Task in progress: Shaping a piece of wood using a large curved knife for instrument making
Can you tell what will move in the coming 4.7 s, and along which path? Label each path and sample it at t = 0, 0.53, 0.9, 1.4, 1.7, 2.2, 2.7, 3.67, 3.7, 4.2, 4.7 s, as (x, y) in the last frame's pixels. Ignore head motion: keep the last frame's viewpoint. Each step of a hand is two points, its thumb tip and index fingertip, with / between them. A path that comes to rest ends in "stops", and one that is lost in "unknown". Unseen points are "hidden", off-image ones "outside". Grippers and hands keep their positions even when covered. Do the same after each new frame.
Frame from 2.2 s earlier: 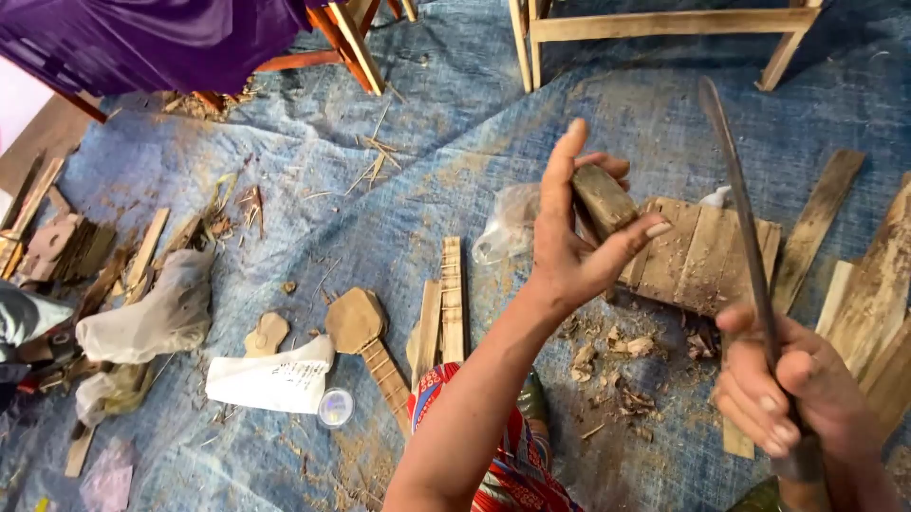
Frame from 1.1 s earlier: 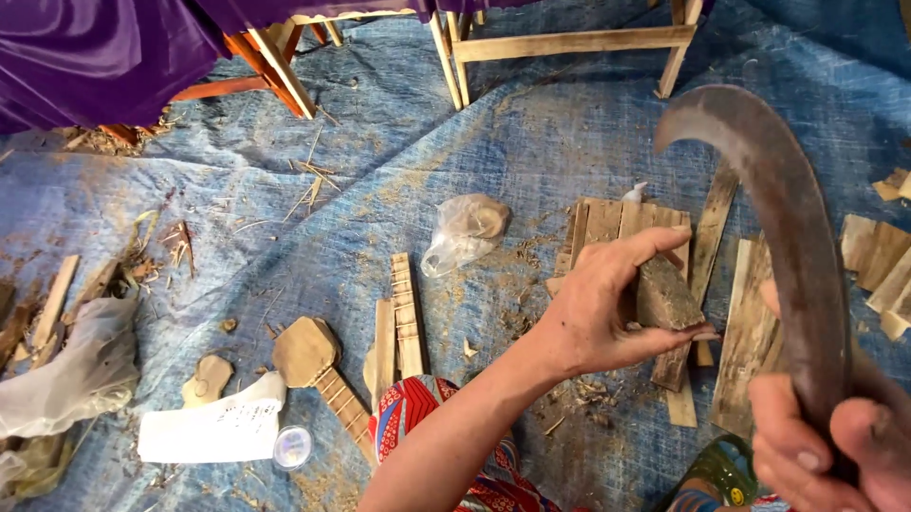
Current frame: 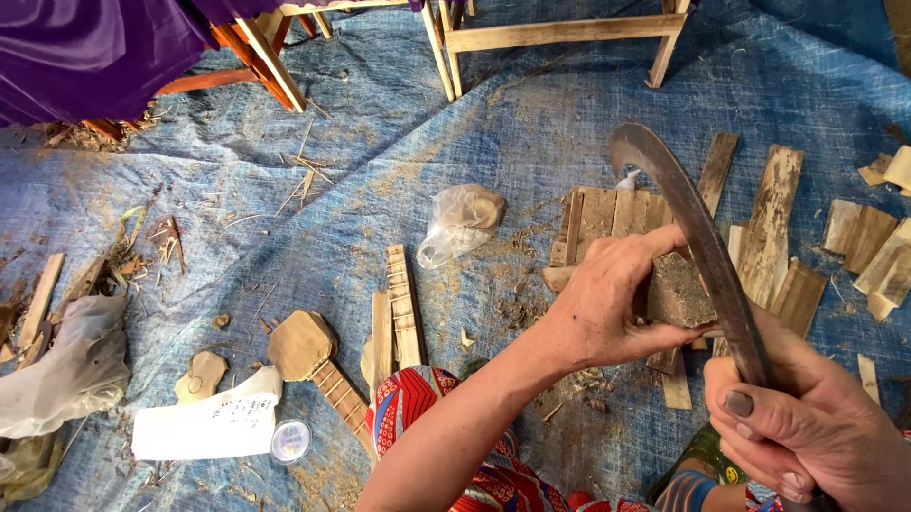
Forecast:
large curved knife: (733, 313) (725, 315) (723, 315) (714, 312) (705, 313) (701, 323) (697, 318) (685, 321) (682, 319) (685, 313) (687, 308)
long rough wood block: (678, 292) (674, 293) (671, 293) (659, 289) (652, 289) (631, 291) (625, 291) (615, 290) stops
left hand: (691, 337)/(690, 231) (690, 338)/(687, 229) (688, 339)/(684, 232) (680, 331)/(671, 226) (676, 334)/(663, 221) (610, 317)/(615, 251) (602, 314)/(607, 248) (604, 318)/(597, 257) (603, 319)/(596, 257) (604, 317)/(594, 253) (599, 308)/(594, 249)
right hand: (728, 396)/(687, 287) (722, 397)/(682, 287) (721, 399)/(678, 295) (705, 401)/(665, 292) (700, 407)/(662, 285) (695, 406)/(656, 289) (695, 414)/(653, 278) (682, 409)/(640, 283) (680, 407)/(641, 286) (691, 421)/(630, 275) (697, 425)/(638, 275)

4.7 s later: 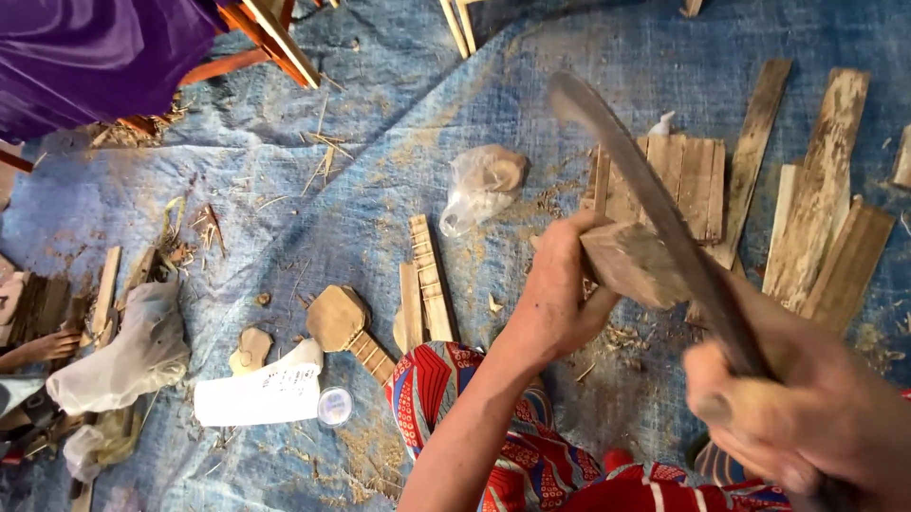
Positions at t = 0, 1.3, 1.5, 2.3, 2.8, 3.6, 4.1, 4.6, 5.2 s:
large curved knife: (705, 284) (704, 319) (697, 312) (691, 317) (678, 318) (675, 306) (688, 305) stops
long rough wood block: (629, 263) (624, 263) (620, 266) (619, 270) (606, 264) (598, 252) (604, 254) (603, 259) (601, 260)
left hand: (616, 281)/(607, 219) (601, 276)/(602, 221) (612, 283)/(603, 233) (602, 286)/(604, 235) (598, 279)/(596, 227) (595, 277)/(583, 215) (601, 277)/(586, 227) stops
right hand: (711, 412)/(650, 249) (690, 394)/(628, 279) (684, 386)/(643, 279) (686, 388)/(646, 283) (664, 378)/(626, 264) (659, 359)/(615, 246) (674, 373)/(631, 246) (677, 380)/(622, 258) (667, 381)/(609, 261)

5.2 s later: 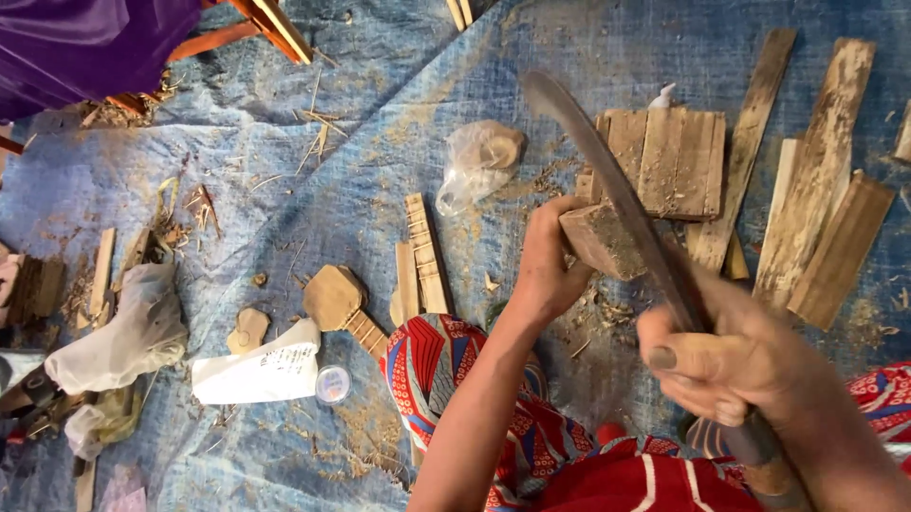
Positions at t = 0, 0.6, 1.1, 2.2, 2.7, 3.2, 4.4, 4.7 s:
large curved knife: (675, 284) (660, 291) (673, 292) (659, 290) (649, 281) (617, 259) (585, 237) (600, 229)
long rough wood block: (601, 239) (592, 236) (595, 233) (591, 238) (588, 235) (568, 222) (563, 222) (560, 212)
left hand: (594, 255)/(581, 204) (588, 257)/(576, 201) (588, 250)/(576, 195) (576, 251)/(569, 202) (582, 253)/(562, 194) (502, 53)/(542, 58) (486, 48)/(509, 83) (515, 23)/(529, 71)
right hand: (657, 357)/(603, 237) (641, 355)/(602, 245) (655, 360)/(604, 240) (640, 342)/(608, 257) (635, 331)/(603, 244) (599, 299)/(570, 212) (585, 291)/(567, 195) (592, 292)/(567, 194)

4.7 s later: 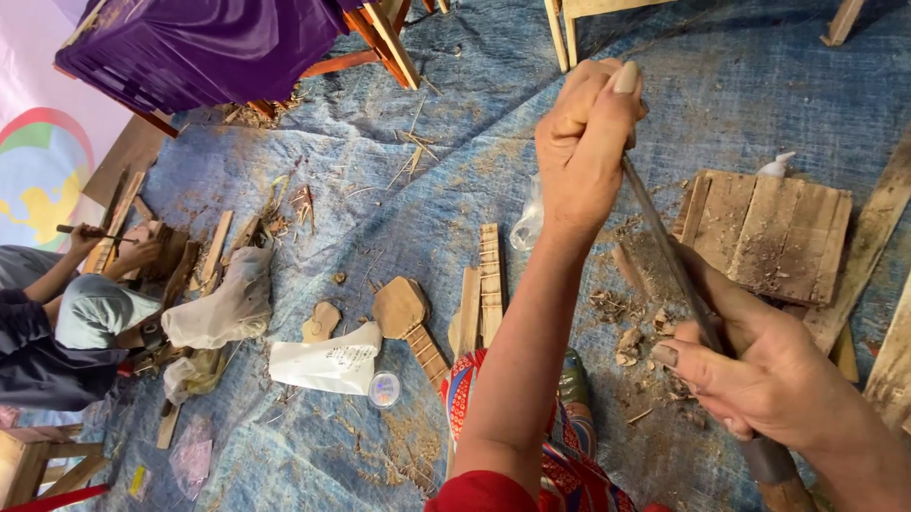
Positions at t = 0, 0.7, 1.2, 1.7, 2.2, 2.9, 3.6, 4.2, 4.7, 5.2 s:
large curved knife: (690, 296) (731, 319) (749, 332) (722, 335) (744, 328) (748, 312) (772, 320) (773, 294) (730, 310) (730, 325)
long rough wood block: (648, 270) (669, 272) (673, 267) (653, 275) (667, 265) (667, 248) (683, 254) (697, 224) (674, 260) (660, 283)
left hand: (630, 85)/(637, 130) (627, 314)/(605, 229) (668, 300)/(651, 240) (644, 291)/(628, 246) (646, 298)/(635, 250) (631, 287)/(625, 242) (658, 293)/(640, 241) (657, 266)/(649, 212) (645, 294)/(621, 226) (663, 322)/(631, 250)
right hand: (671, 357)/(659, 249) (702, 364)/(692, 250) (710, 376)/(686, 285) (695, 375)/(678, 327) (706, 356)/(691, 270) (713, 336)/(724, 334) (731, 345)/(742, 348) (729, 316)/(720, 272) (701, 340)/(716, 342) (713, 358)/(705, 347)

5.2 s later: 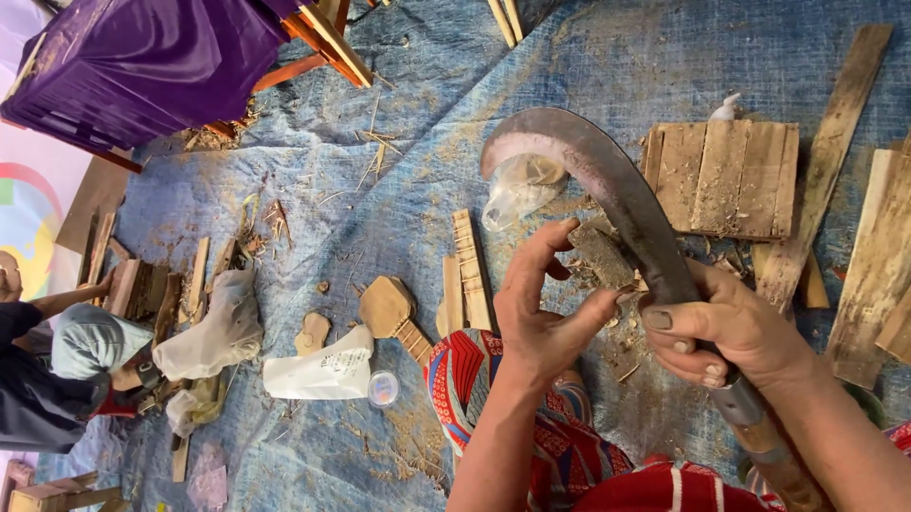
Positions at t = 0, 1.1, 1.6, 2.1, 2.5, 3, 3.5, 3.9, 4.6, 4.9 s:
large curved knife: (675, 284) (679, 294) (761, 306) outside (797, 323) (740, 299) (734, 287) (722, 282) (705, 291) (709, 294)
long rough wood block: (601, 253) (620, 263) (574, 254) (628, 270) (650, 281) (642, 267) (638, 256) (634, 257) (640, 239) (650, 237)
left hand: (611, 291)/(566, 225) (636, 304)/(595, 228) (597, 295)/(545, 224) (651, 309)/(604, 229) (671, 320)/(629, 238) (672, 318)/(628, 228) (664, 309)/(622, 219) (662, 306)/(620, 215) (628, 269)/(598, 197) (639, 264)/(615, 204)
right hand: (663, 320)/(655, 309) (657, 331)/(640, 310) (737, 326)/(707, 296) outside (759, 383)/(715, 248) (712, 333)/(681, 252) (709, 324)/(698, 320) (703, 327)/(684, 317) (675, 331)/(652, 293) (681, 329)/(665, 308)

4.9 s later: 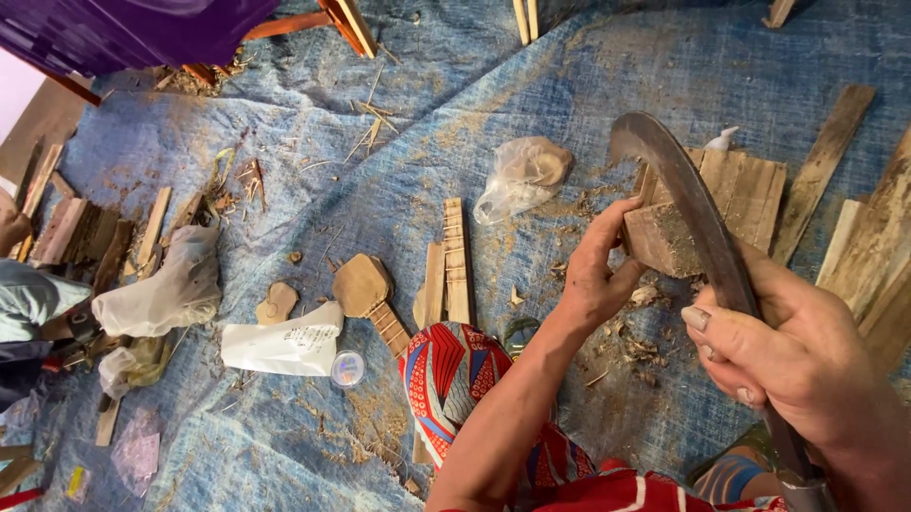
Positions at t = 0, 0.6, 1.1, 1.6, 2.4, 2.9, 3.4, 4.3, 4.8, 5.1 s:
large curved knife: (733, 292) (734, 290) (728, 297) (738, 295) (762, 305) (770, 305) (780, 301) (773, 311) (793, 327) (778, 311)
long rough wood block: (662, 239) (656, 236) (648, 239) (655, 242) (666, 245) (670, 241) (677, 243) (677, 254) (684, 263) (677, 256)
left hand: (644, 264)/(636, 201) (639, 263)/(628, 202) (623, 263)/(617, 204) (632, 268)/(623, 210) (627, 270)/(626, 212) (634, 263)/(632, 206) (631, 270)/(638, 209) (637, 272)/(635, 210) (641, 263)/(633, 208) (640, 277)/(635, 223)
right hand: (702, 323)/(685, 302) (698, 321)/(676, 293) (692, 323)/(660, 272) (708, 325)/(670, 274) (730, 331)/(691, 258) (736, 326)/(696, 262) (750, 327)/(724, 292) (739, 331)/(720, 312) (751, 369)/(715, 295) (747, 323)/(739, 307)

